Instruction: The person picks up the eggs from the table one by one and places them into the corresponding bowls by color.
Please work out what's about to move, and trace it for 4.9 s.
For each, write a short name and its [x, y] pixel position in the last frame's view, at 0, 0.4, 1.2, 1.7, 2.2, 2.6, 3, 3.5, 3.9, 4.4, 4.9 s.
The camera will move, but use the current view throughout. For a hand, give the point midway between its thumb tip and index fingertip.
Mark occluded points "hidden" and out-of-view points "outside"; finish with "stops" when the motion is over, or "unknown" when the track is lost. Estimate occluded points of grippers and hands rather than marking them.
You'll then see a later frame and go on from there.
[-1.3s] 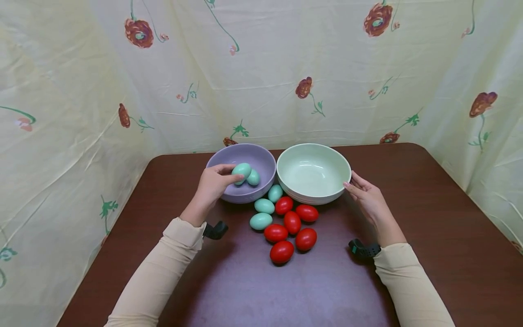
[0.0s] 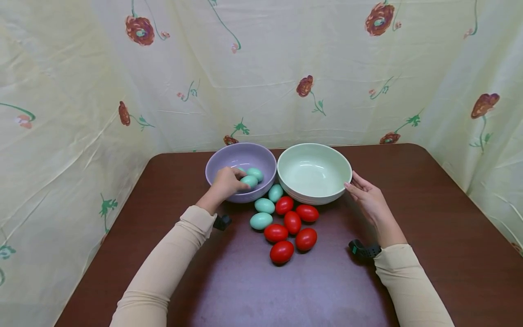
left hand: [246, 182] [246, 184] [246, 182] [249, 176] [254, 191] [254, 200] [254, 205] [256, 209] [257, 211] [257, 214] [258, 216]

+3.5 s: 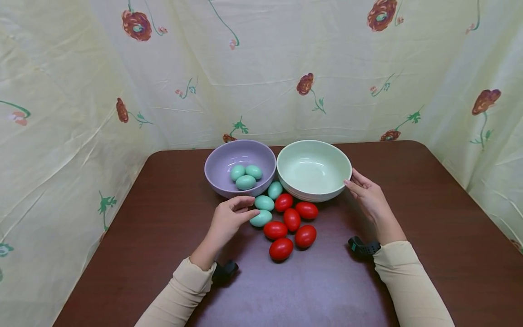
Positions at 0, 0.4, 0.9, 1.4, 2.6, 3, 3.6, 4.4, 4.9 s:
mint green egg: [261, 218] [261, 218] [261, 218] [261, 218] [261, 218] [259, 217] [256, 207] [247, 179] [242, 160]
left hand: [255, 207] [256, 209] [256, 212] [257, 213] [261, 218] [259, 217] [255, 206] [245, 177] [241, 159]

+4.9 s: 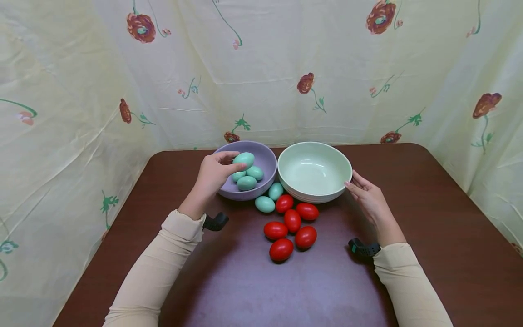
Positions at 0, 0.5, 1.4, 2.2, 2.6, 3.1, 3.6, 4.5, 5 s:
left hand: [242, 160] [244, 152] [244, 152] [245, 154] [246, 156] [246, 159] [246, 161] [244, 156] [254, 170]

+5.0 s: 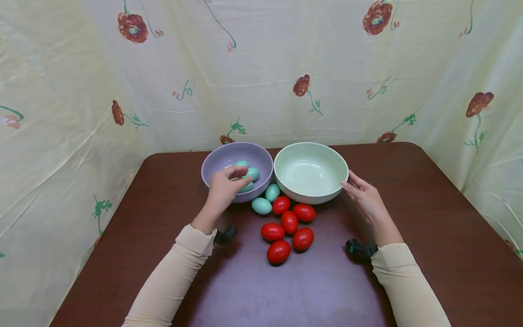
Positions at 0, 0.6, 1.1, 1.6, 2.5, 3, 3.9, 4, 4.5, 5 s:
left hand: [249, 173] [259, 198] [269, 211] [273, 219] [275, 222] [276, 224] [277, 227] stops

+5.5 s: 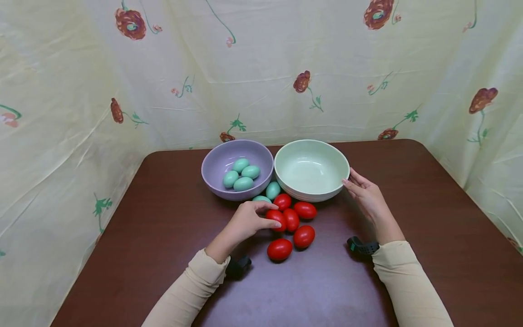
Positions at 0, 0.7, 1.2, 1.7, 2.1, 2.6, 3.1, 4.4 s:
red egg: [275, 221] [282, 204] [293, 189] [303, 179] [304, 174] [308, 172] [315, 172] [313, 180]
left hand: [279, 218] [285, 201] [296, 185] [306, 175] [307, 170] [311, 169] [319, 168] [318, 177]

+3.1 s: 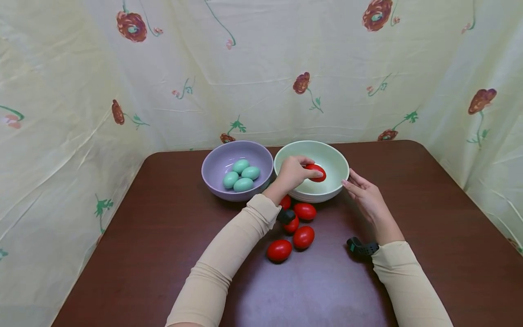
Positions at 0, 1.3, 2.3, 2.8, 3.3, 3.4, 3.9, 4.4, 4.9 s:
red egg: [315, 173] [313, 181] stops
red egg: [291, 223] [289, 224] [265, 238] [255, 244] [244, 247] [241, 248] [233, 256] [224, 262] [214, 269]
left hand: [319, 169] [318, 178] [317, 184] [315, 175] [295, 171] [291, 175] [273, 194] [244, 217] [215, 248]

